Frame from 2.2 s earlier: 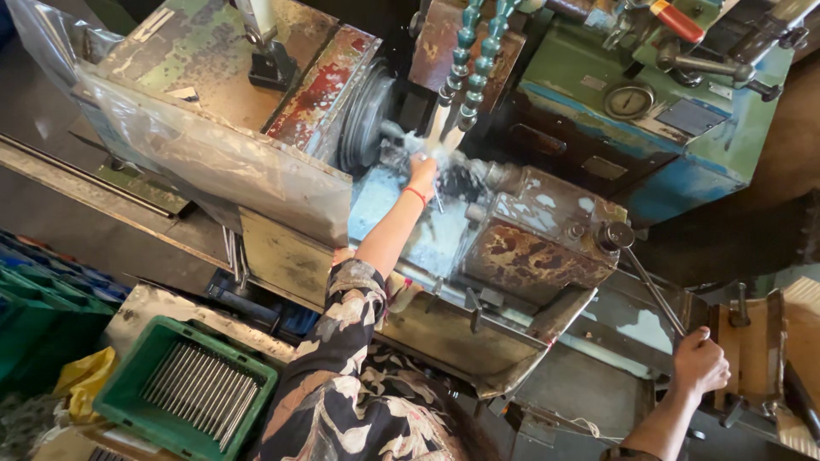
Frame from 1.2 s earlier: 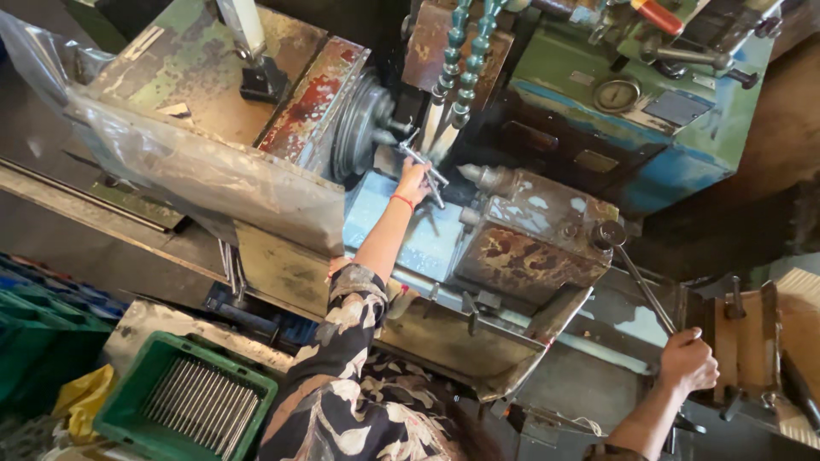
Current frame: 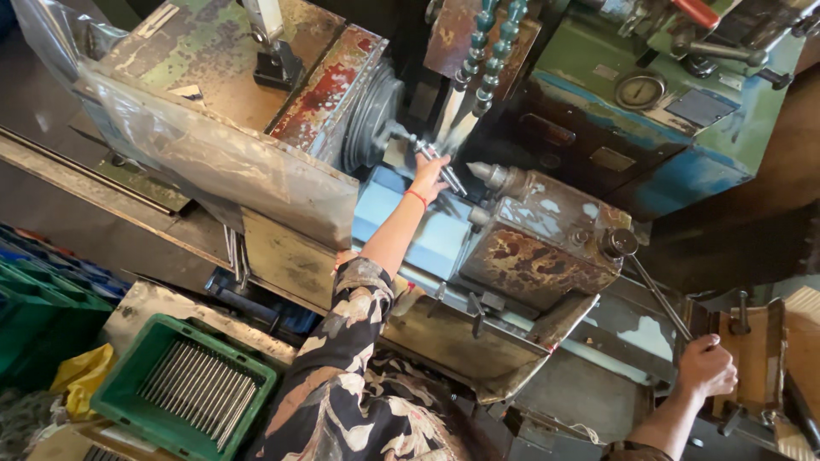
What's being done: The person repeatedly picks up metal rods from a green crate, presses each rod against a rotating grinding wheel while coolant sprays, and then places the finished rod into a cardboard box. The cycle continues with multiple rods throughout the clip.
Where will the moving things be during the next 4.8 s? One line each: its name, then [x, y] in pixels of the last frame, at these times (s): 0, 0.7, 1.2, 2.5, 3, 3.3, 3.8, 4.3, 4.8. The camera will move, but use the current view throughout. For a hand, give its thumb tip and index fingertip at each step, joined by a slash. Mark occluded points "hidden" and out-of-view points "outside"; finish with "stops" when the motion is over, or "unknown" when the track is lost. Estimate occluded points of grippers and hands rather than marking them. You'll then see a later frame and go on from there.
long tailstock lever: [657, 296] [652, 303] [649, 314] [605, 346] stops
steel rod: [438, 174] [417, 162] [413, 164] [169, 368] outside outside outside outside outside
steel rod: [445, 173] [429, 159] [427, 158] [383, 172] hidden hidden hidden hidden hidden
metal driving dog clamp: [422, 152] [401, 153] [400, 153] [251, 311] [117, 431] outside outside [90, 432] [225, 449]
metal driving dog clamp: [424, 146] [403, 142] [401, 145] [353, 158] hidden hidden hidden hidden hidden
left hand: [458, 144]/[437, 132] [440, 136]/[404, 120] [437, 135]/[402, 121] [259, 317]/[241, 322] [115, 414]/[106, 449] outside outside [128, 456]/[125, 455] outside
right hand: [724, 321]/[709, 341] [716, 330]/[702, 349] [697, 349]/[691, 363] [474, 397]/[472, 394] [146, 423]/[140, 440] [106, 450]/outside outside [90, 444]/[96, 437] outside/[243, 460]

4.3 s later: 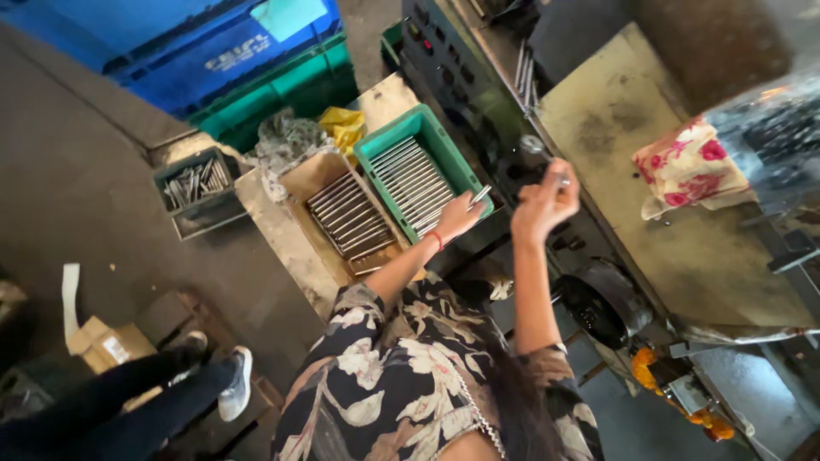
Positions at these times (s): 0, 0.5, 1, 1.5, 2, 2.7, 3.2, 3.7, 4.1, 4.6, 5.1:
steel rod: [477, 199] [440, 190] [407, 165] [407, 165] [407, 165] hidden hidden hidden hidden hidden hidden
steel rod: hidden hidden [381, 262] [366, 202] [406, 192] [493, 190] [553, 204] [567, 232] [563, 207] [587, 214] [602, 214]
metal driving dog clamp: [541, 155] [589, 230] [559, 257] [569, 262] [582, 278] [549, 227] [572, 210] [569, 235] [612, 197] [635, 196] [645, 200]
left hand: [493, 197]/[479, 197] [421, 202]/[425, 200] [382, 253]/[381, 259] [375, 204]/[374, 209] [422, 175]/[418, 179] [488, 178]/[491, 177] [561, 217]/[575, 194] [568, 248]/[577, 231] [624, 207]/[612, 204] [650, 200]/[639, 198] [666, 210]/[659, 205]
right hand: [561, 160]/[555, 159] [605, 250]/[602, 246] [572, 275]/[573, 271] [581, 278]/[581, 274] [593, 295]/[595, 291] [564, 242]/[566, 236] [585, 233]/[588, 225] [591, 236]/[569, 252] [627, 231]/[627, 230] [650, 229]/[663, 222] [647, 228]/[662, 225]

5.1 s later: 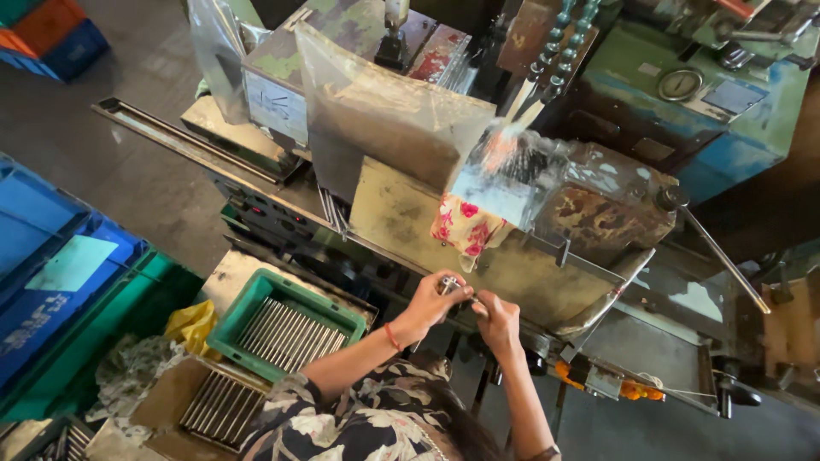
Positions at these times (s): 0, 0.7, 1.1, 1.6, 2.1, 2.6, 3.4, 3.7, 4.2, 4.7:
long tailstock lever: [724, 257] [724, 257] [724, 257] [724, 257] [718, 228] [719, 228] [719, 226] [718, 224] stops
steel rod: hidden hidden hidden [521, 119] [521, 119] [521, 119] [526, 130] [526, 129] [511, 136] [502, 124]
steel rod: [430, 316] [472, 280] [520, 258] [559, 211] [537, 143] [528, 142] [542, 122] [544, 118] [528, 126] [519, 110]
metal driving dog clamp: [455, 287] [504, 253] [544, 231] [593, 178] [525, 120] [518, 116] [524, 99] [524, 100] [508, 105] [498, 99]
left hand: [468, 290]/[463, 288] [515, 261]/[513, 260] [562, 233]/[552, 234] [605, 182]/[601, 186] [542, 102]/[536, 106] [532, 100]/[523, 99] [544, 99]/[527, 93] [543, 99]/[524, 95] [535, 99]/[514, 98] [531, 89]/[497, 83]
right hand: [473, 303]/[480, 295] [515, 285]/[507, 295] [561, 266]/[552, 279] [614, 222]/[628, 236] [767, 244]/[758, 267] [772, 249]/[760, 271] [784, 251]/[768, 272] [787, 250]/[767, 270] [791, 248]/[763, 269] [793, 244]/[760, 263]

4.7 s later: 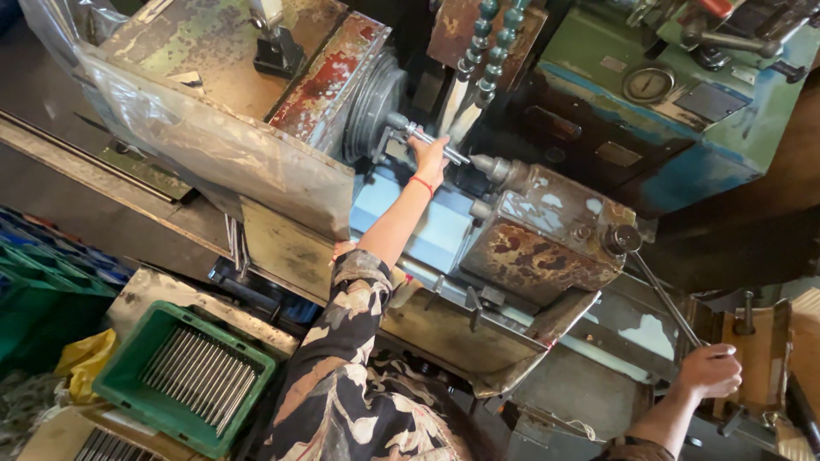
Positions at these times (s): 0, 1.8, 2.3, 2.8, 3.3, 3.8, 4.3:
long tailstock lever: [665, 298] [632, 397] hidden hidden hidden hidden hidden
steel rod: [430, 152] [252, 330] [159, 404] [152, 426] [122, 424] [177, 418] [189, 416]
steel rod: [439, 146] [398, 195] hidden hidden hidden hidden hidden
metal driving dog clamp: [415, 131] [368, 181] hidden hidden hidden hidden hidden
metal driving dog clamp: [413, 140] [244, 342] [146, 425] [141, 442] [101, 448] [104, 420] outside
left hand: [454, 122]/[418, 107] [258, 343]/[237, 342] [154, 402]/[145, 434] [152, 439]/[119, 456] [103, 426]/[101, 454] [150, 438]/[159, 434] [180, 413]/[182, 406]
right hand: [751, 336]/[711, 349] [383, 380]/[379, 374] [171, 409]/[176, 423] [174, 413]/[169, 424] [118, 440]/[123, 435] [129, 425]/[132, 421] outside

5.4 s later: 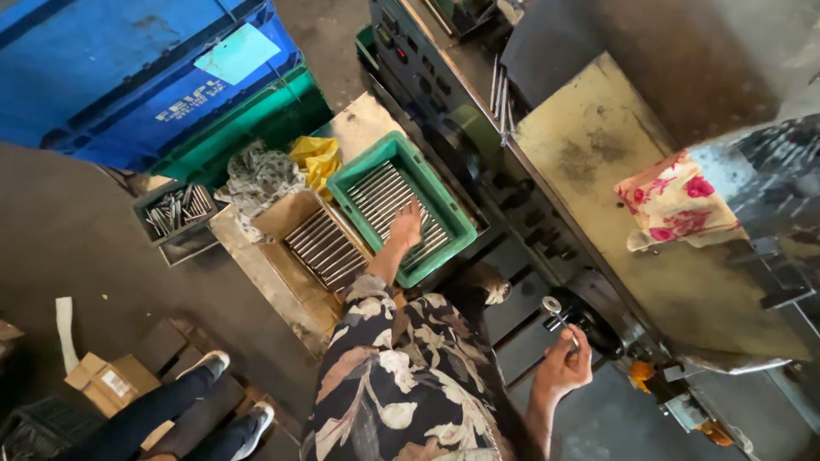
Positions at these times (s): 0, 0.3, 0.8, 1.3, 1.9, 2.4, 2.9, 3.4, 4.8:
steel rod: hidden hidden hidden hidden hidden hidden hidden [358, 294] [567, 290]
metal driving dog clamp: [555, 310] [543, 304] [531, 296] [533, 304] [509, 309] [504, 310] [502, 304] [492, 318] [571, 286]
left hand: [420, 225]/[418, 183] [404, 192]/[405, 187] [391, 197]/[393, 172] [377, 190]/[380, 171] [410, 158]/[412, 152] [418, 202]/[421, 196] [348, 284]/[346, 284] [372, 293]/[363, 291] [590, 316]/[580, 301]
right hand: [568, 332]/[572, 326] [554, 324]/[559, 319] [541, 318]/[547, 313] [542, 324]/[547, 320] [519, 328]/[524, 323] [515, 330]/[520, 325] [513, 323]/[517, 317] [502, 335]/[508, 328] [594, 311]/[580, 315]

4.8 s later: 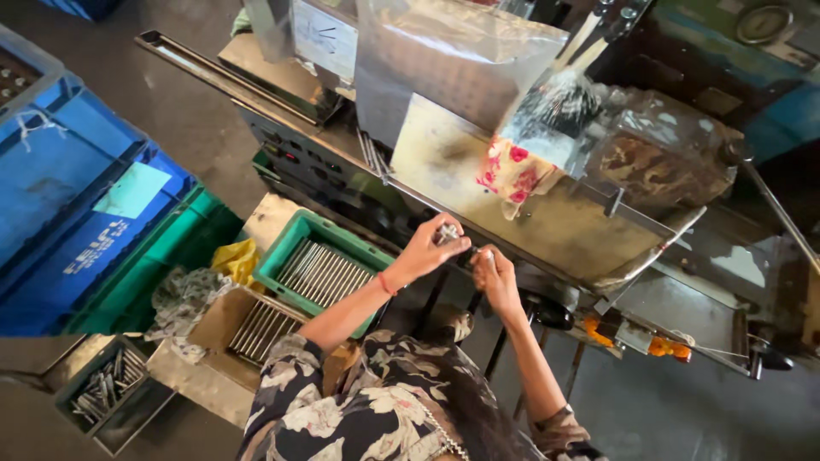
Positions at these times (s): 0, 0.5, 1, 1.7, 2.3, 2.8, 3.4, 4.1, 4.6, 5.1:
long tailstock lever: [782, 214] [782, 214] [782, 214] [782, 214] [790, 181] [804, 167] [814, 151] [819, 147] hidden hidden
steel rod: hidden hidden hidden [582, 60] [582, 60] [572, 64] [570, 56] [553, 98] [426, 187] [362, 233]
steel rod: [445, 236] [491, 230] [544, 224] [621, 185] [583, 88] [582, 70] [591, 51] [581, 58] [581, 58] hidden
metal driving dog clamp: hidden hidden hidden [558, 49] [558, 49] [558, 39] [551, 41] [559, 85] [430, 187] [375, 230]
metal driving dog clamp: [454, 237] [502, 226] [597, 181] [685, 134] [594, 49] [585, 35] [583, 25] [584, 20] hidden hidden
left hand: [468, 245]/[459, 240] [521, 233]/[513, 229] [608, 190]/[598, 188] [696, 142]/[687, 146] [618, 30]/[603, 23] [602, 22]/[584, 20] [605, 16]/[581, 17] [588, 82]/[578, 88] [446, 178]/[432, 185] [377, 212]/[366, 233]
right hand: [485, 253]/[479, 262] [524, 250]/[524, 238] [601, 220]/[583, 227] [680, 180]/[671, 189] outside outside outside [641, 295]/[628, 302] [519, 210]/[514, 212] [396, 214]/[394, 229]

